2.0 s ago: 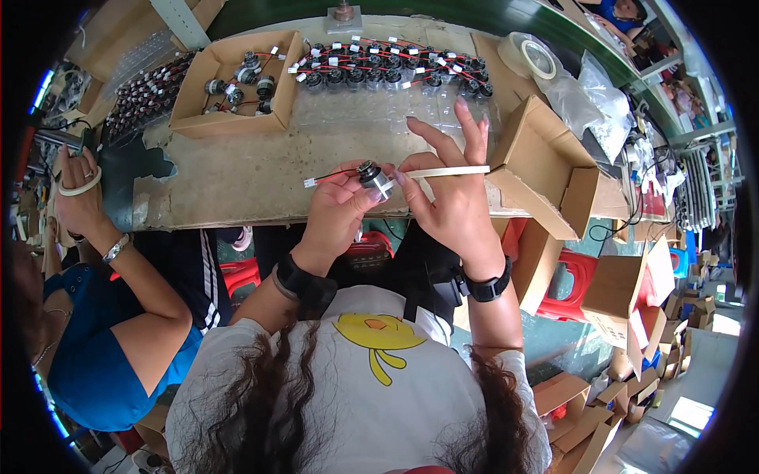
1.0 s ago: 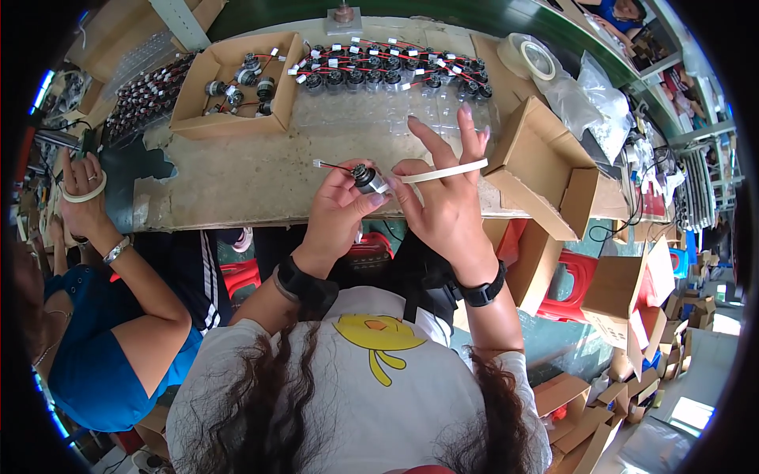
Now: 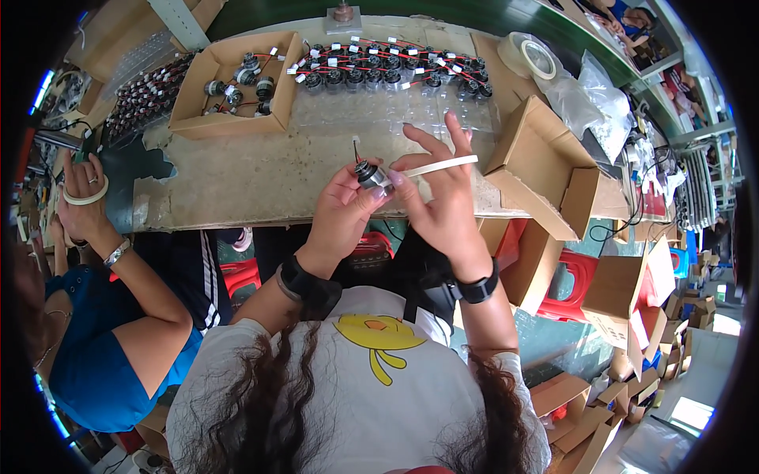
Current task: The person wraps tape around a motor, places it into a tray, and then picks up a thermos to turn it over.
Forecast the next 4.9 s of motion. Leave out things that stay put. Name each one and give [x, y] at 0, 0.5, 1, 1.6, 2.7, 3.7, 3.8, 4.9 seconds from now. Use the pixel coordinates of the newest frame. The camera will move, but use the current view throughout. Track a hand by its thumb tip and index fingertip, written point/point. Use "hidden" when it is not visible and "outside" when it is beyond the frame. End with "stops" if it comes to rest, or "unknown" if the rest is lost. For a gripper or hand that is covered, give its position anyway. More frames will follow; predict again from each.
small motor with red and black wires: [372, 178] [374, 184] [370, 180] [372, 180] [372, 185] [373, 184] [373, 185] [236, 95]
thin white tape roll: [440, 166] [444, 177] [445, 187] [440, 194] [444, 187] [440, 182] [440, 182] [461, 211]
left hand: [375, 193]/[374, 160] [377, 203]/[378, 163] [379, 198]/[375, 157] [380, 197]/[379, 157] [382, 206]/[382, 164] [381, 197]/[382, 158] [379, 197]/[380, 158] [247, 104]/[226, 79]
right hand: [396, 178]/[400, 172] [401, 183]/[405, 175] [397, 192]/[399, 182] [396, 185]/[396, 179] [406, 202]/[399, 193] [399, 193]/[398, 190] [397, 192]/[397, 189] [422, 214]/[425, 212]

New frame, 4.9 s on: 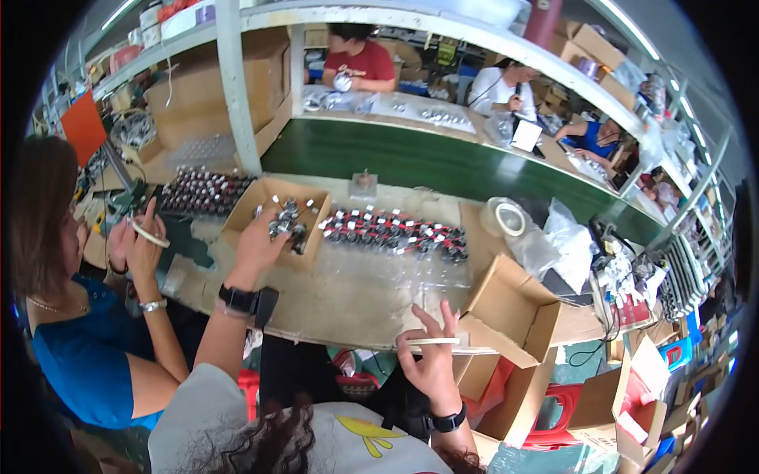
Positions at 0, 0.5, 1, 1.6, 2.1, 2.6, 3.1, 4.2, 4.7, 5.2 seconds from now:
thin white tape roll: [432, 341] [454, 290] [507, 343] [558, 372] [552, 376] [536, 404] hidden hidden hidden hidden
maroon flip-top thermos: [541, 20] [541, 20] [541, 20] [536, 20] [536, 10] [629, 171] [589, 381] [587, 396] [612, 365] [608, 351]
left hand: [284, 236]/[273, 211] [415, 308]/[423, 275] [503, 140]/[503, 119] [540, 25]/[526, 13] [542, 22]/[530, 23] [612, 227]/[607, 189] [544, 407]/[579, 357] [584, 369]/[617, 331] [605, 350]/[640, 295] [601, 340]/[634, 284]
right hand: [401, 342]/[404, 341] [425, 308]/[427, 285] [479, 346]/[481, 338] [543, 367]/[547, 358] [533, 368]/[537, 362] [517, 397]/[521, 390] [521, 431]/[526, 427] [517, 416]/[524, 410] [516, 412]/[520, 406] [512, 408]/[516, 403]

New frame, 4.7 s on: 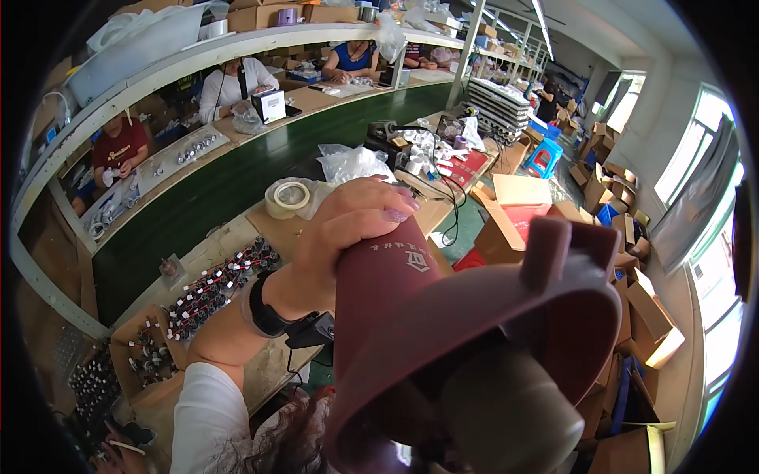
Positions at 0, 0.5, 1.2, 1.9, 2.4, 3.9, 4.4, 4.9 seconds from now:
maroon flip-top thermos: [403, 314] [379, 314] [348, 303] [317, 300] [364, 304] [352, 298] [306, 297] [339, 299]
left hand: [417, 275]/[395, 223] [400, 273]/[377, 222] [378, 265]/[350, 218] [358, 256]/[332, 211] [359, 254]/[342, 216] [357, 268]/[362, 211] [337, 261]/[312, 210] unknown
right hand: [430, 330]/[429, 324] [424, 330]/[423, 325] [420, 329]/[418, 323] [414, 326]/[412, 321] stops

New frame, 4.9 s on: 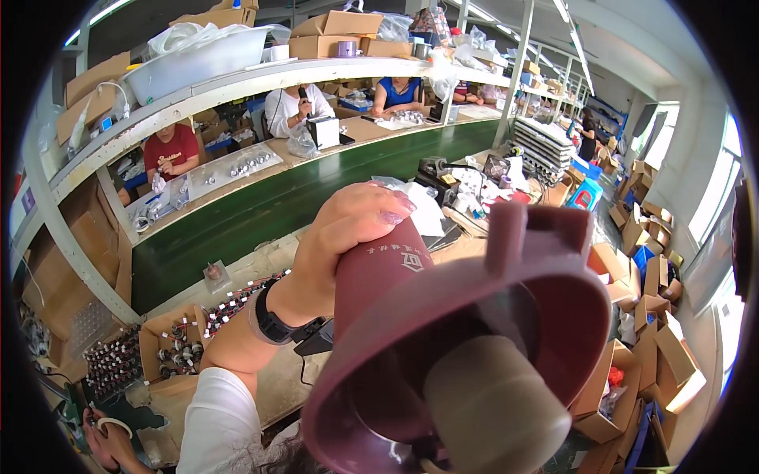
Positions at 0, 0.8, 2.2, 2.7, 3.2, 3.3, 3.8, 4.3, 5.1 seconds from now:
maroon flip-top thermos: [407, 319] [421, 321] [398, 308] [414, 313] [427, 321] [434, 318] [407, 310] [410, 313] [427, 330]

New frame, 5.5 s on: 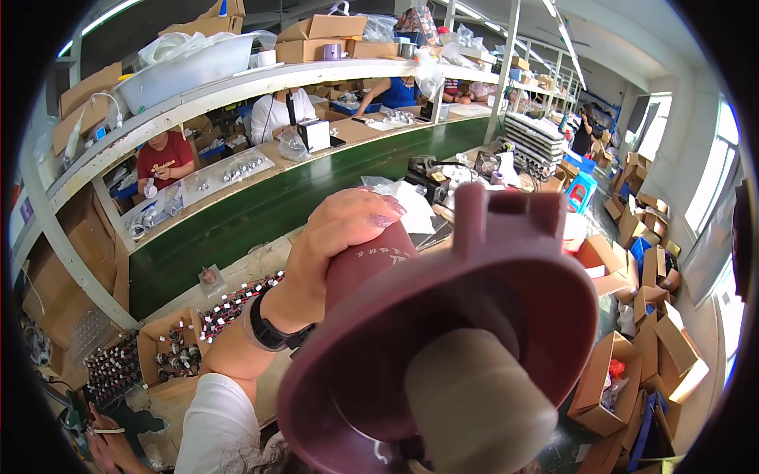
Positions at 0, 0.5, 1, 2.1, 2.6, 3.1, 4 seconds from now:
maroon flip-top thermos: [397, 314] [384, 315] [407, 313] [381, 304] [405, 289] [276, 76] hidden
left hand: [402, 274]/[379, 227] [395, 280]/[369, 230] [398, 286]/[408, 231] [390, 265]/[363, 219] [384, 270]/[368, 217] [290, 101]/[263, 73] [285, 35]/[260, 26]
right hand: [441, 358]/[441, 351] [440, 358]/[438, 352] [439, 358]/[438, 352] [439, 355]/[438, 350] [434, 355]/[434, 350] [445, 348]/[443, 342] [444, 335]/[445, 329]

